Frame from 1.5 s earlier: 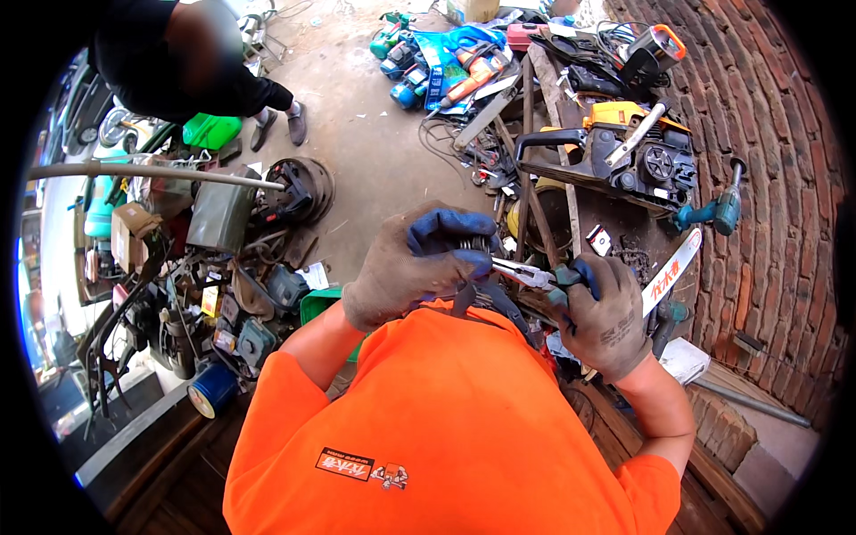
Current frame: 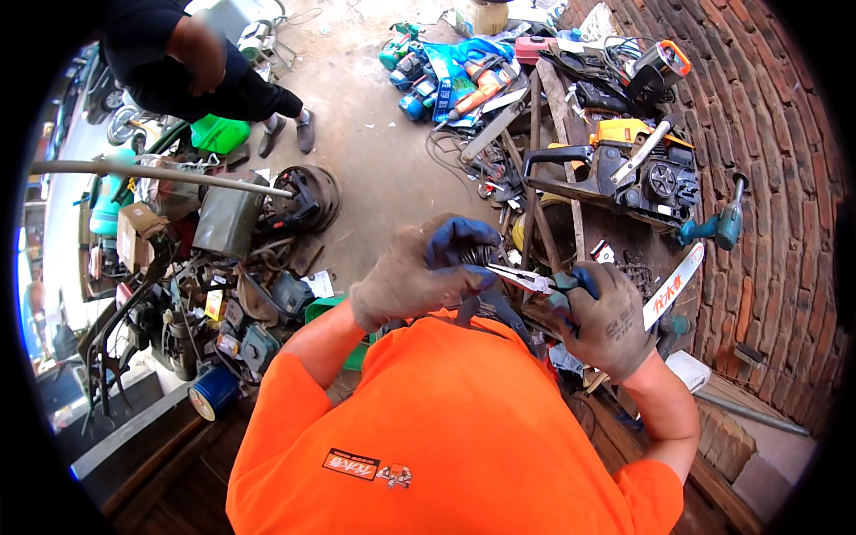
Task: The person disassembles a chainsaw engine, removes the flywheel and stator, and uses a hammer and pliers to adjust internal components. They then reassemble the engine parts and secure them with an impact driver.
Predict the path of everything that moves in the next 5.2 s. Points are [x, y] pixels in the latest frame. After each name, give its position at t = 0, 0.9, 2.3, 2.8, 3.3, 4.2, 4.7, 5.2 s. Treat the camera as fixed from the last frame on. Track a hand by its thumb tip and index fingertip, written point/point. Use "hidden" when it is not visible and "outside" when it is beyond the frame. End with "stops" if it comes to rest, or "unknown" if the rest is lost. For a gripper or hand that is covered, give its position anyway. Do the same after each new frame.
green-handled needle-nose pliers: [543, 284] [535, 266] [556, 271] [550, 271] [554, 284] [555, 286] [554, 278] [562, 283]
small black coil spring: [477, 254] [483, 235] [484, 233] [474, 230] [482, 235] [490, 235] [476, 217] [503, 245]
left hand: [479, 283]/[489, 242] [479, 265]/[492, 225] [494, 257]/[503, 217] [486, 254]/[489, 213] [491, 258]/[498, 220] [490, 257]/[502, 215] [482, 247]/[490, 205] [512, 268]/[521, 225]
right hand: [558, 315]/[574, 300] [546, 301]/[550, 291] [569, 313]/[569, 301] [560, 310]/[562, 302] [562, 326]/[566, 314] [560, 328]/[563, 315] [562, 324]/[559, 304] [577, 323]/[576, 313]

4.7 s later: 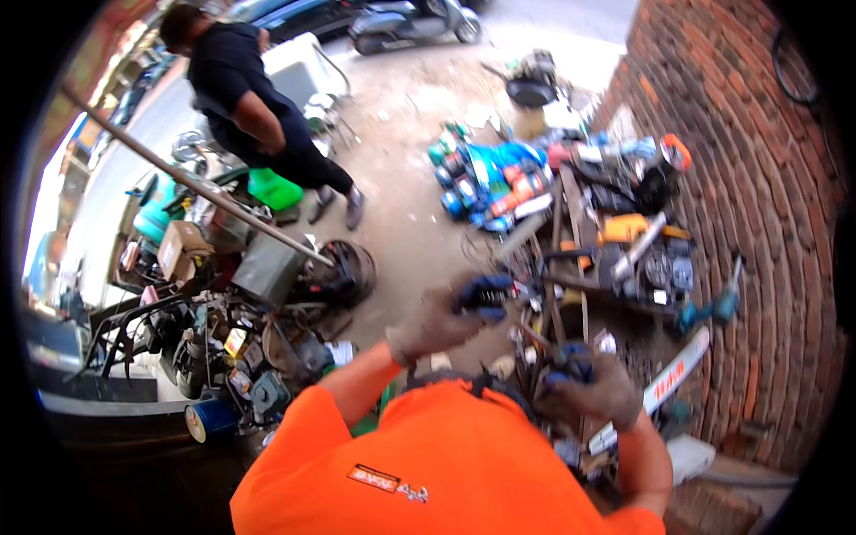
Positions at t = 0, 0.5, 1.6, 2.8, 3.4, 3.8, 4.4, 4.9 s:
green-handled needle-nose pliers: [552, 353] [559, 357] [588, 402] [645, 378] stops
small black coil spring: [491, 296] [508, 317] [586, 357] hidden hidden hidden hidden hidden
pair of grey and blue work gloves: hidden hidden hidden hidden [556, 349] [534, 349] [551, 355] [595, 377]
left hand: [492, 319]/[503, 287] [513, 335]/[524, 302] [576, 370]/[589, 350] [620, 361]/[630, 378] [574, 318]/[572, 343] [560, 312]/[568, 317] [572, 310]/[577, 314] [579, 372]/[588, 382]
right hand: [553, 387]/[554, 373] [565, 387]/[567, 381] [589, 422]/[591, 424] [628, 367]/[615, 374] [584, 343]/[581, 322] [530, 350]/[549, 334] [539, 390]/[551, 369] [567, 402]/[579, 395]

